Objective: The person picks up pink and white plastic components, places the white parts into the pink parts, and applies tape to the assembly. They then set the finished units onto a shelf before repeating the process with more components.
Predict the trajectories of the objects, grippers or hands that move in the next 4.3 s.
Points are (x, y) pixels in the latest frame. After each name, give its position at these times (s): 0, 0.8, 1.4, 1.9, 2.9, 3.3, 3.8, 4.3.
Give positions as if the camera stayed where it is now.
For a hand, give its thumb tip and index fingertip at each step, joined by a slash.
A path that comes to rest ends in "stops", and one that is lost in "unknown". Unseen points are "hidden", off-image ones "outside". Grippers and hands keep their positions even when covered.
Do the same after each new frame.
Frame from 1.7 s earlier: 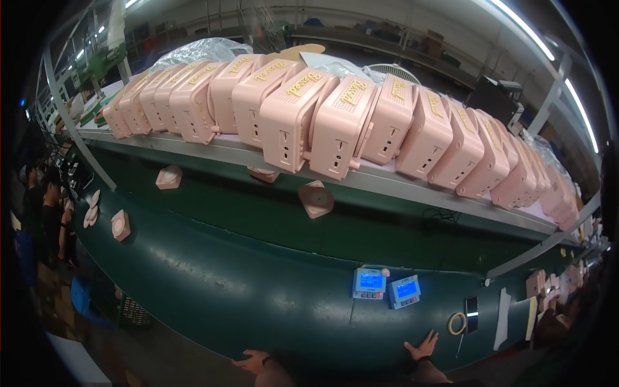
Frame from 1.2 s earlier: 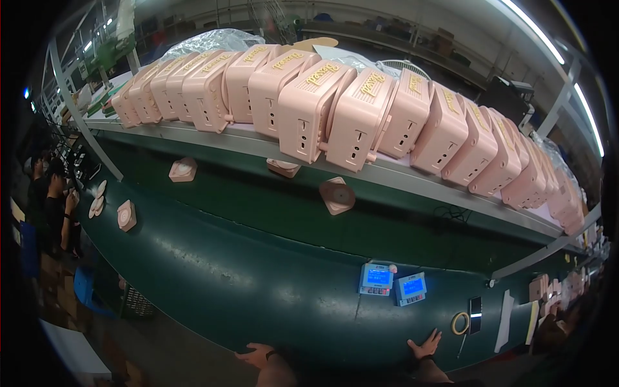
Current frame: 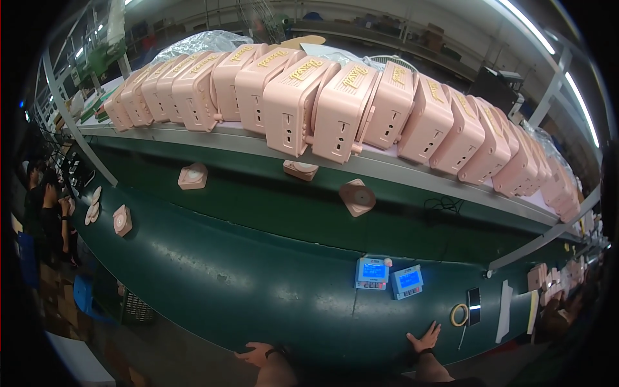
pink square player with white disc: (301, 170) (301, 170) (301, 170) (301, 170) (293, 248) (289, 291) (342, 313) (340, 318)
pink square player with white disc: (357, 197) (357, 197) (357, 197) (357, 197) (372, 282) (378, 327) (366, 313) (369, 318)
left hand: (245, 346)/(233, 353) (242, 341)/(230, 346) (202, 335)/(195, 336) (209, 208)/(202, 196) (322, 209)/(319, 190) (295, 303)/(284, 273) (343, 331)/(332, 298) (341, 332)/(329, 301)

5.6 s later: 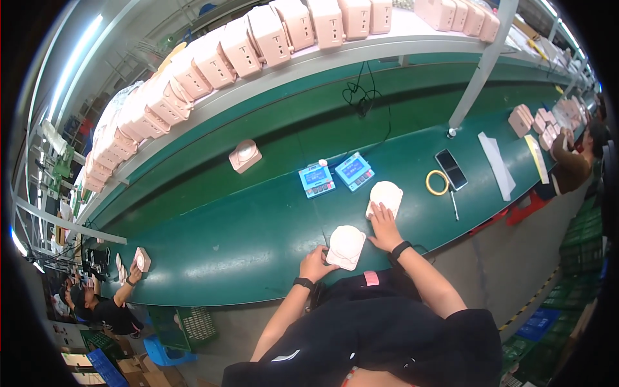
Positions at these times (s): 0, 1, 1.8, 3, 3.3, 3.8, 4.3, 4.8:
pink square player with white disc: (346, 247) (349, 234) stops
pink square player with white disc: (245, 156) (263, 151) (269, 219) (308, 239) stops
yellow tape roll: (437, 183) (437, 183) (437, 183) (403, 215) (383, 225) (382, 233) (353, 257) (354, 259)
left hand: (337, 266)/(326, 255) (259, 173)/(249, 152) (274, 240)/(257, 225) (298, 251)/(292, 245) (301, 251)/(295, 244) (299, 250)/(290, 240) (336, 259)/(335, 247) (343, 265)/(340, 262)
right hand: (371, 235)/(371, 218) (363, 248)/(368, 216) (361, 244)/(363, 217) (407, 234)/(406, 225) (393, 248)/(391, 240) (391, 256)/(387, 247) (372, 275)/(366, 270) (362, 270)/(360, 267)

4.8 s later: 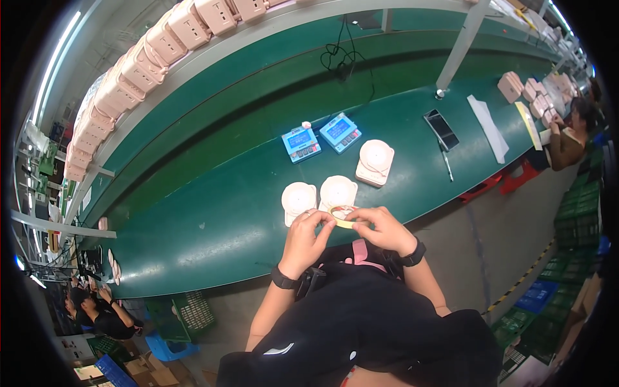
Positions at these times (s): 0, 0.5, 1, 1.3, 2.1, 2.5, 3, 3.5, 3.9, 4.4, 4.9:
yellow tape roll: (344, 217) (354, 204) (356, 211) (360, 213) (422, 165) (411, 168) stops
left hand: (333, 224)/(329, 222) (331, 212)/(326, 209) (342, 222)/(339, 218) (345, 223)/(343, 220) (325, 213)/(321, 204) (328, 213)/(324, 204) (325, 209)/(319, 201) (328, 211)/(321, 203) (330, 211)/(320, 204) stops
right hand: (354, 228)/(351, 226) (351, 217)/(354, 214) (350, 221)/(356, 216) (352, 219)/(359, 217) (411, 173)/(415, 170) (393, 180)/(400, 174) (376, 178)/(386, 176) (374, 176)/(385, 175) (372, 176)/(385, 176) (372, 175)/(389, 173) (367, 173)/(390, 171)

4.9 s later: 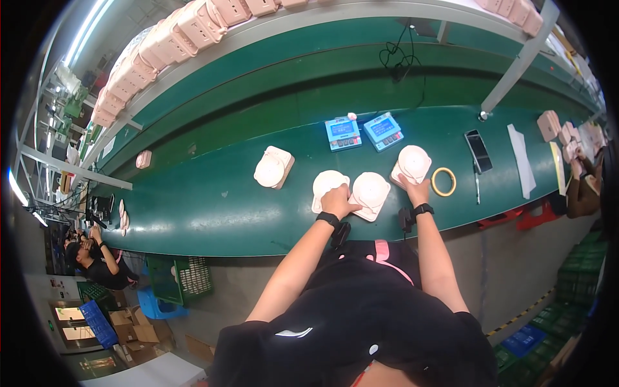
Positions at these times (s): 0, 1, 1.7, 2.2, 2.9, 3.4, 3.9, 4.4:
pink square player with white disc: (274, 167) (284, 173) (283, 180) (285, 182) (283, 177) (287, 177) (132, 219) (132, 219)
left hand: (360, 209)/(346, 198) (271, 186)/(271, 160) (294, 182)/(258, 185) (294, 187)/(260, 189) (297, 180)/(259, 186) (302, 191)/(271, 190) (304, 210)/(285, 203) (299, 211)/(280, 203)

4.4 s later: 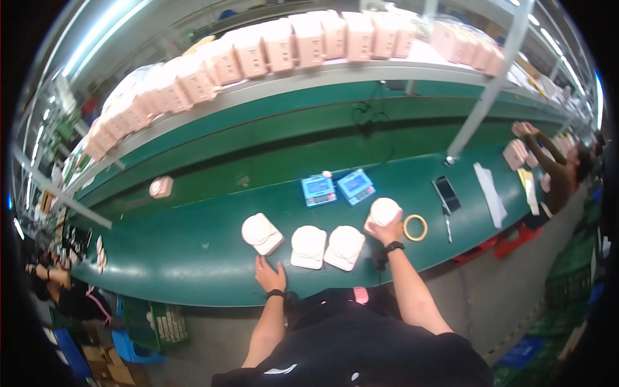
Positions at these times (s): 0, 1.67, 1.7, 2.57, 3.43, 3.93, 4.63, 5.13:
pink square player with white disc: (383, 217) (376, 230) (377, 230) (379, 230) stops
left hand: (281, 263)/(262, 256) (249, 285)/(231, 284) (249, 285)/(231, 284) unknown
right hand: (371, 226)/(403, 210) (385, 230)/(406, 205) stops

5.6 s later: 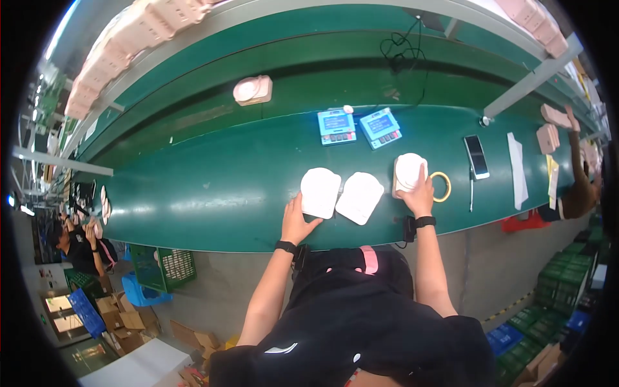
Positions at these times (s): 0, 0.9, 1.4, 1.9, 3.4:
pink square player with white disc: (360, 197) (360, 197) (360, 197) (360, 197) (385, 173)
pink square player with white disc: (408, 174) (434, 69) (444, 56) stops
pink square player with white disc: (320, 193) (330, 191) stops
pink square player with white disc: (252, 91) (252, 91) (281, 105) (270, 124) (297, 182)
left hand: (319, 218)/(297, 192) (322, 219)/(306, 184) (298, 105)/(258, 103) (282, 138)/(251, 113) (299, 198)/(277, 176)
right hand: (398, 192)/(425, 165) (435, 82)/(433, 81) (456, 105)/(466, 103) (380, 227)/(390, 187) (380, 198)/(399, 170)

